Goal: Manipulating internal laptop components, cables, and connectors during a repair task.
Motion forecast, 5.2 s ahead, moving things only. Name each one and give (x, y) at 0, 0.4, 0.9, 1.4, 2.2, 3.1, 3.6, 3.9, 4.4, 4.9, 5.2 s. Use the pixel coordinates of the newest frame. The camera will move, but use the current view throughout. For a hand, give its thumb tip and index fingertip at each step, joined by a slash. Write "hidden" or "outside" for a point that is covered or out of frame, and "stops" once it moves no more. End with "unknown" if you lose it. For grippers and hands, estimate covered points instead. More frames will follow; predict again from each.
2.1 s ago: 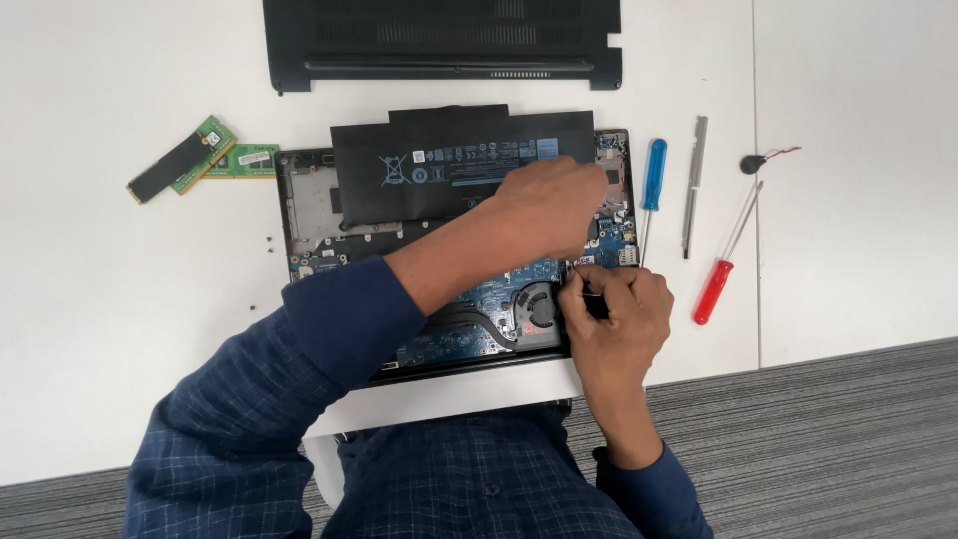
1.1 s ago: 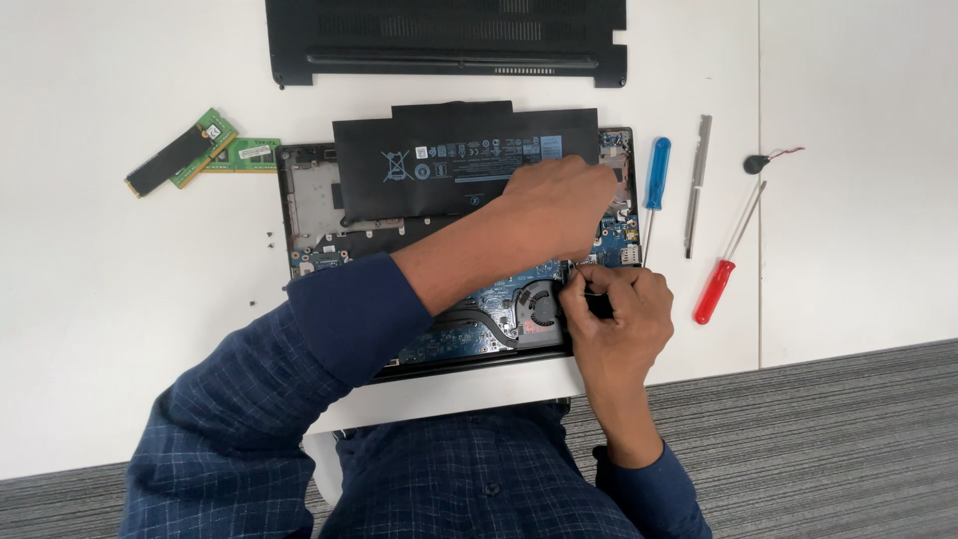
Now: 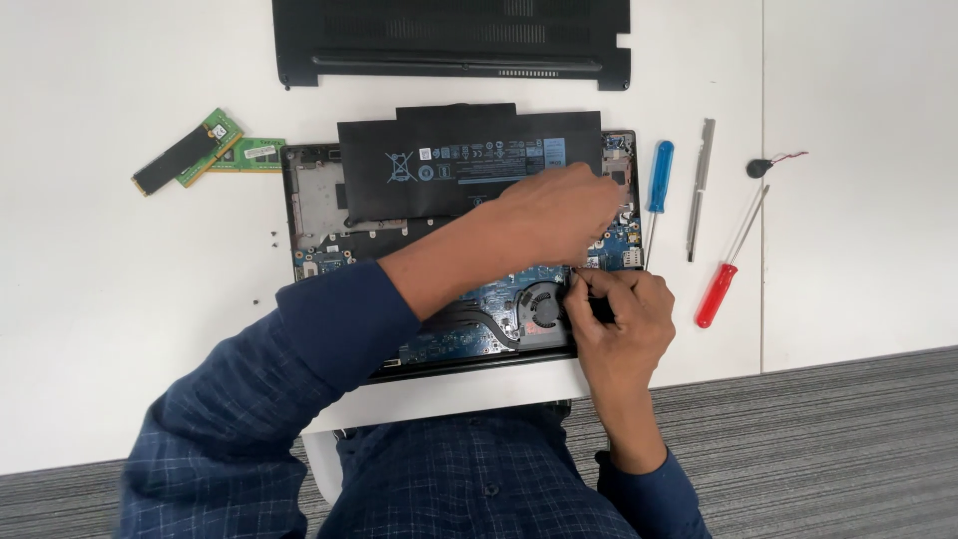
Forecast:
left hand: (576, 237)/(576, 229) (560, 249)/(560, 231) (560, 257)/(585, 210) (568, 269)/(584, 222) (567, 266)/(576, 224) (597, 243)/(590, 239) (593, 245)/(591, 241) (595, 248)/(596, 246) stops

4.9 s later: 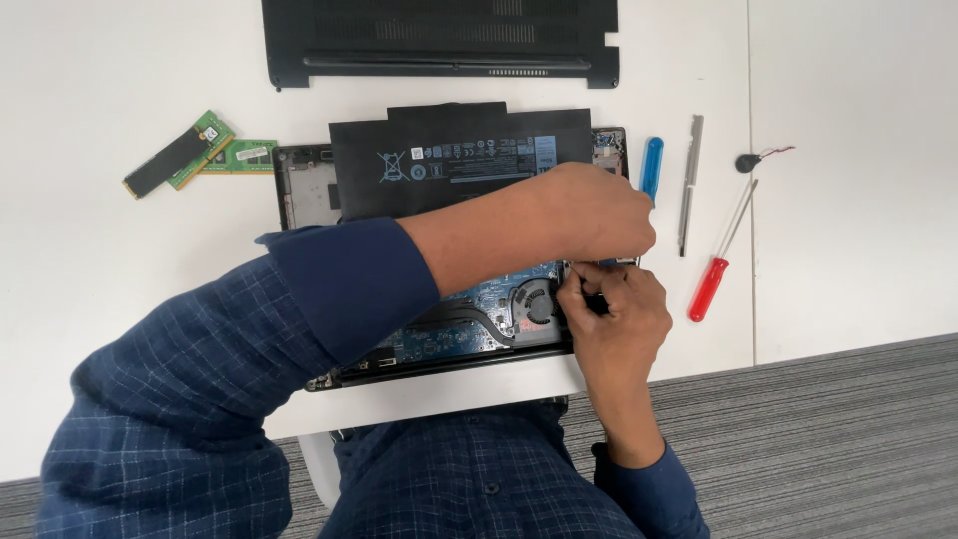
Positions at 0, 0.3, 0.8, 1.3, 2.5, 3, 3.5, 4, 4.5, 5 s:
left hand: (593, 247)/(598, 243) (596, 243)/(597, 241) (594, 244)/(596, 242) (593, 247)/(595, 243) (590, 278)/(584, 265) (582, 268)/(569, 263) (584, 227)/(592, 227) (552, 241)/(549, 246) (549, 251)/(540, 259) (547, 257)/(542, 263)
right hand: (570, 280)/(577, 272) (570, 279)/(579, 271) (570, 278)/(579, 272) (573, 277)/(578, 271) (571, 283)/(587, 290) (572, 286)/(589, 292) (577, 278)/(582, 274) (577, 278)/(582, 272) (573, 282)/(577, 270) (572, 285)/(572, 267)

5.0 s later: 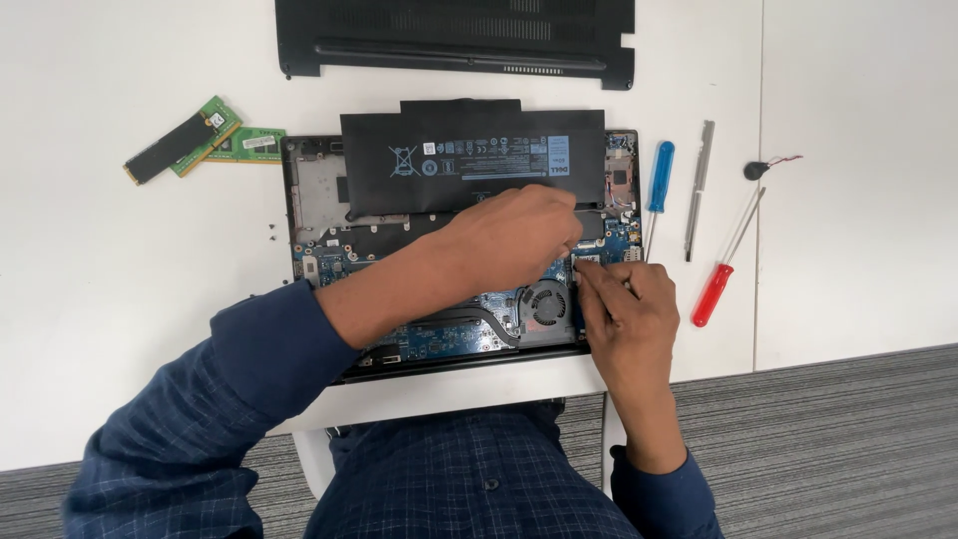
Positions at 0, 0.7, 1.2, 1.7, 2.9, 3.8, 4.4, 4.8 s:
thin white antenna cable: (576, 266) (579, 270) (574, 265) hidden (609, 280) stops
thin black antenna cable: hidden hidden hidden hidden hidden (630, 301) (622, 297) (605, 300)
left hand: (556, 250)/(550, 256) (498, 406)/(510, 378) (541, 452)/(520, 429) (547, 451)/(529, 429) (550, 454)/(536, 430) (552, 317)/(590, 265) (570, 310)/(580, 262) (590, 290)/(567, 296)
right hand: (581, 279)/(581, 261) (585, 279)/(586, 261) (590, 287)/(581, 257) (591, 288)/(579, 264) (621, 295)/(606, 260) (640, 314)/(647, 281) (624, 308)/(636, 281) (605, 315)/(618, 296)

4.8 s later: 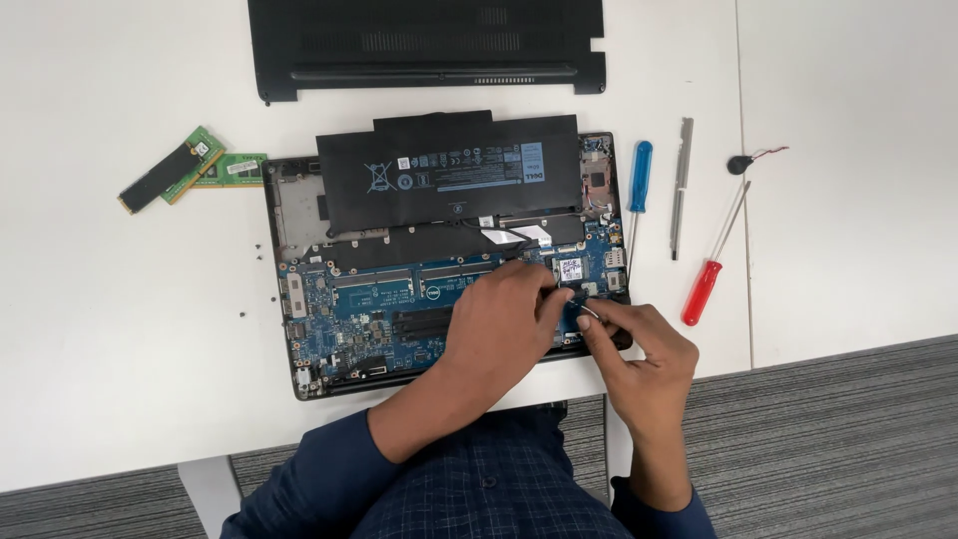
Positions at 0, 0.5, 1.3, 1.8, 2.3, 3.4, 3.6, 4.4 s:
thin black antenna cable: (581, 305) (581, 295) (556, 302) (551, 303) (564, 287) (560, 317) stops
left hand: (566, 296)/(544, 302) (571, 300)/(574, 301) (549, 313)/(548, 315) (538, 312)/(542, 313) (558, 293)/(559, 294) (545, 319)/(553, 324) (544, 319)/(551, 327) (544, 329)/(548, 331)
right hand: (582, 320)/(594, 301) (581, 307)/(593, 285) (551, 302)/(563, 300) (580, 297)/(588, 288) (559, 295)/(573, 291) (558, 312)/(569, 323) (551, 322)/(563, 330) (548, 318)/(558, 333)

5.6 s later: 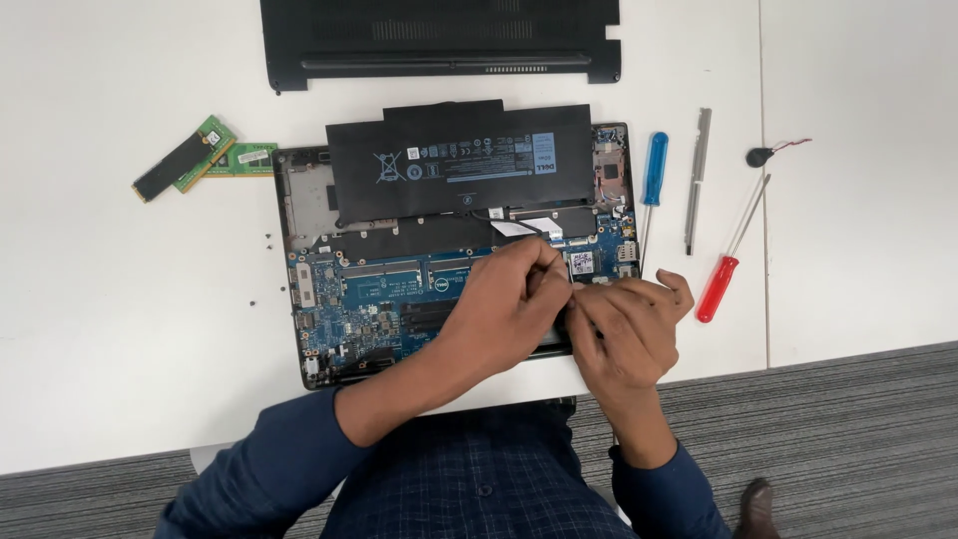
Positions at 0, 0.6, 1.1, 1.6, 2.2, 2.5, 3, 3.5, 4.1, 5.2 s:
thin black antenna cable: (573, 287) (589, 276) (582, 272) stops
left hand: (563, 279)/(556, 284) (575, 238)/(561, 256) (557, 240)/(551, 241) (555, 253)/(559, 263) (565, 244)/(557, 237) (567, 243)/(574, 204) (556, 248)/(571, 212) (560, 249)/(575, 212) (564, 234)/(559, 228) (578, 248)/(579, 238)
right hand: (572, 293)/(577, 293) (596, 274)/(602, 267) (583, 273)/(589, 266) stops

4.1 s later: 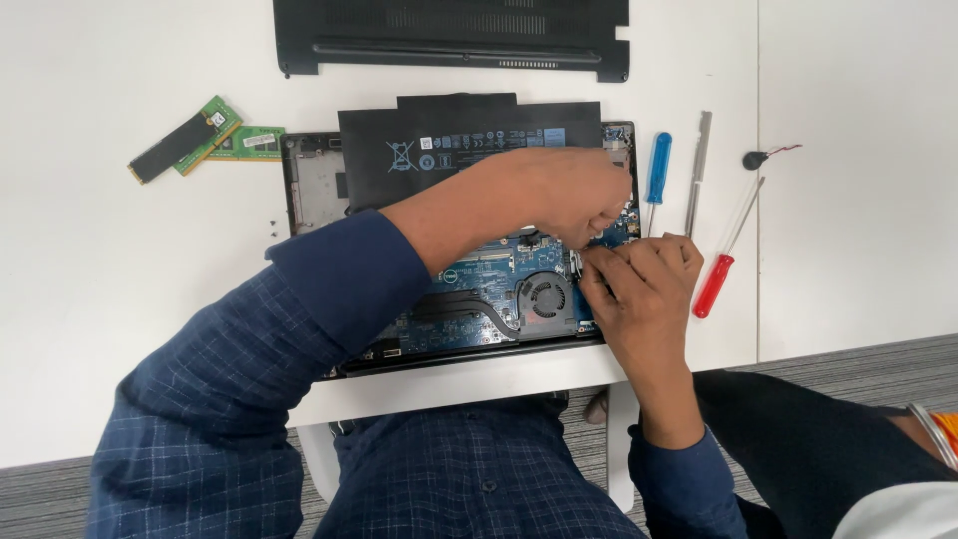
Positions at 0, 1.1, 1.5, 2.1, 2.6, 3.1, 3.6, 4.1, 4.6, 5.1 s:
left hand: (564, 229)/(560, 222) (577, 243)/(579, 233) (578, 244)/(583, 234) (579, 242)/(583, 234) (582, 241)/(586, 237) (585, 240)/(583, 234) (582, 241)/(587, 235) (595, 241)/(595, 241) (589, 249)/(577, 249) (578, 271)/(569, 261)
right hand: (583, 266)/(586, 255) (585, 265)/(588, 254) (585, 264)/(587, 253) (586, 263)/(589, 254) (586, 264)/(593, 260) (585, 263)/(592, 256) (587, 262)/(592, 253) (585, 267)/(590, 254) (588, 277)/(586, 267) (591, 280)/(583, 274)

